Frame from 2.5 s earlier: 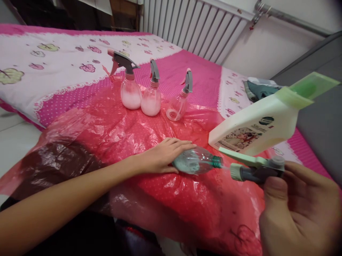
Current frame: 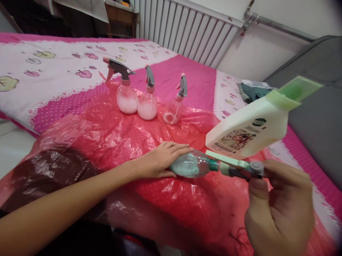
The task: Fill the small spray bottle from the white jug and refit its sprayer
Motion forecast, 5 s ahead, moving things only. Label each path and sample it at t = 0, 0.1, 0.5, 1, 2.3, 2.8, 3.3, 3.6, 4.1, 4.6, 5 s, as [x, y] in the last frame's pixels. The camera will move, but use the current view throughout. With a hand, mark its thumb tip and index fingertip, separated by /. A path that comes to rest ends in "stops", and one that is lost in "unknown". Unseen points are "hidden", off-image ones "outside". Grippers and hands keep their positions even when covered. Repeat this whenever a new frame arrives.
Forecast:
green and grey sprayer head: [243, 171] [252, 173] [252, 175] [253, 179] hidden hidden [246, 162] [244, 161] [237, 164] [245, 182] [246, 181]
left hand: [183, 177]/[196, 150] [183, 178]/[196, 150] [182, 177]/[196, 152] [182, 178]/[197, 152] [185, 178]/[201, 154] [186, 177]/[199, 151] stops
right hand: [253, 178]/[254, 166] [258, 179]/[261, 164] unknown

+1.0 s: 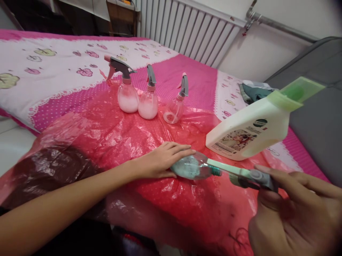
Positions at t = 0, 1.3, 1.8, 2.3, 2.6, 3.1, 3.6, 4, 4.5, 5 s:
green and grey sprayer head: [253, 179] hidden hidden [247, 163] [244, 162] [237, 164] [245, 182] [246, 181] [248, 178] [247, 184]
left hand: [182, 177]/[197, 152] [184, 178]/[201, 154] [185, 176]/[200, 151] [184, 176]/[200, 152] [184, 175]/[199, 151] [184, 174]/[199, 150] [184, 174]/[198, 152] [183, 174]/[198, 151] [181, 171]/[197, 149] [181, 171]/[197, 149]

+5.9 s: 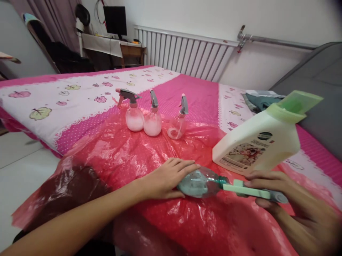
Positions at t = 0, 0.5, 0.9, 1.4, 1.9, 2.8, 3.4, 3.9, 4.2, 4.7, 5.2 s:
green and grey sprayer head: [256, 192] [258, 188] [261, 187] [265, 187] [272, 187] [255, 182] [252, 184] [248, 188] [263, 203] [261, 195] [247, 200]
right hand: [254, 196]/[247, 188] [247, 188]/[245, 182] [257, 186]/[255, 187] [258, 183]/[256, 184] [264, 186]/[262, 184] [255, 181]/[256, 172] [261, 187]/[255, 181] [257, 191]/[248, 184] [263, 203]/[253, 193] [262, 197]/[249, 188] [259, 197]/[243, 191]

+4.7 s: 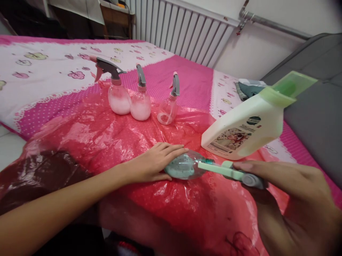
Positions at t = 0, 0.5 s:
green and grey sprayer head: [244, 176] [230, 181]

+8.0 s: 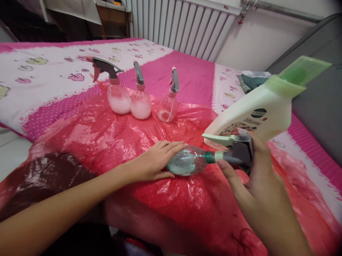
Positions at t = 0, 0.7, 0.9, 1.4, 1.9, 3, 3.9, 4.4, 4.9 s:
green and grey sprayer head: [237, 151] [240, 153] [245, 152] [249, 150] [241, 149] [242, 150] [228, 151] [227, 152] [233, 151]
right hand: [219, 158]/[235, 131] [234, 157]/[229, 151] [239, 156]/[232, 149] [243, 152]/[235, 154] [239, 152]/[234, 152] [242, 153]/[233, 154] [230, 153]/[222, 149] [228, 155]/[221, 149] [231, 155]/[224, 147]

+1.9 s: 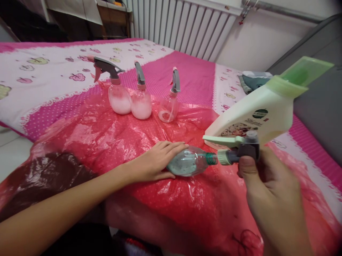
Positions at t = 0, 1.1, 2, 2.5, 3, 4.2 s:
green and grey sprayer head: [243, 150] [244, 151] [230, 152] [228, 153] [234, 152] [232, 146]
right hand: [241, 153]/[235, 153] [244, 154]/[235, 155] [231, 154]/[224, 149] [229, 156]/[222, 150] [232, 155]/[225, 147] [235, 149]/[224, 148]

